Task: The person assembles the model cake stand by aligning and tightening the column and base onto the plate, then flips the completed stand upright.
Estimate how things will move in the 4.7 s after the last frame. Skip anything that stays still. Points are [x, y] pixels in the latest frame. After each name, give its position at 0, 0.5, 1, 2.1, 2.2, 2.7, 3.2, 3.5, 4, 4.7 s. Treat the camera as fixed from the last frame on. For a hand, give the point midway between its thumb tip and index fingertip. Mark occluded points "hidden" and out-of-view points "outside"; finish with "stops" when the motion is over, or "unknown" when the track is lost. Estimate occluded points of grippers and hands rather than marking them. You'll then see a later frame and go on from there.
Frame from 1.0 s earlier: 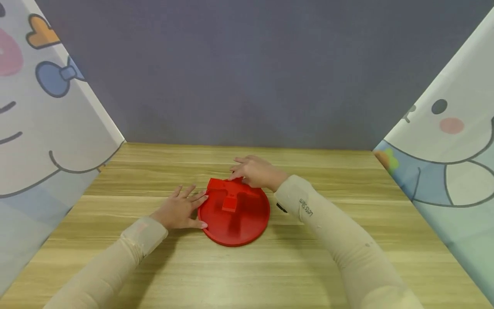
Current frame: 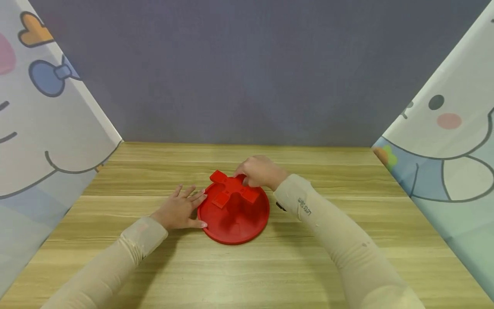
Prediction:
red round cake stand plate: [233, 214] [233, 214] [233, 214] [235, 214] [235, 213] [234, 214] [236, 211] [237, 205] [239, 200] [239, 200]
red cross-shaped base with column: [233, 186] [233, 186] [233, 186] [233, 186] [233, 186] [233, 186] [235, 178] [238, 171] [242, 162] [240, 158]
left hand: [203, 213] [202, 202] [193, 178] [202, 202] [202, 204] [201, 204] [200, 203] [200, 195] [201, 186] [200, 187]
right hand: [236, 181] [246, 169] [262, 177] [263, 202] [263, 202] [263, 201] [265, 200] [268, 195] [276, 191] [280, 193]

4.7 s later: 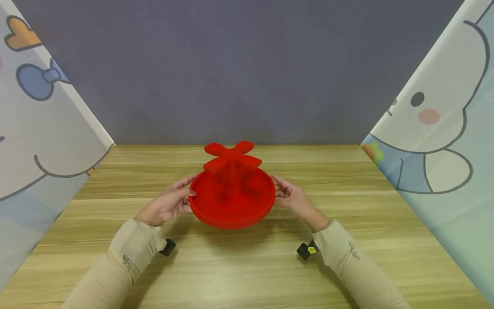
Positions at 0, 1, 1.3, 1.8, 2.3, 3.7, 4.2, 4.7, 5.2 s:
red round cake stand plate: [232, 197] [229, 195] [229, 193] [238, 181] [241, 174] [235, 184] stops
red cross-shaped base with column: [232, 157] [228, 152] [229, 150] [241, 146] [247, 140] hidden hidden [236, 218] [237, 220]
left hand: [194, 187] [193, 185] [193, 182] [194, 180] [193, 178] [197, 174] stops
right hand: [272, 190] [270, 196] [271, 193] [274, 187] [279, 185] [271, 175] stops

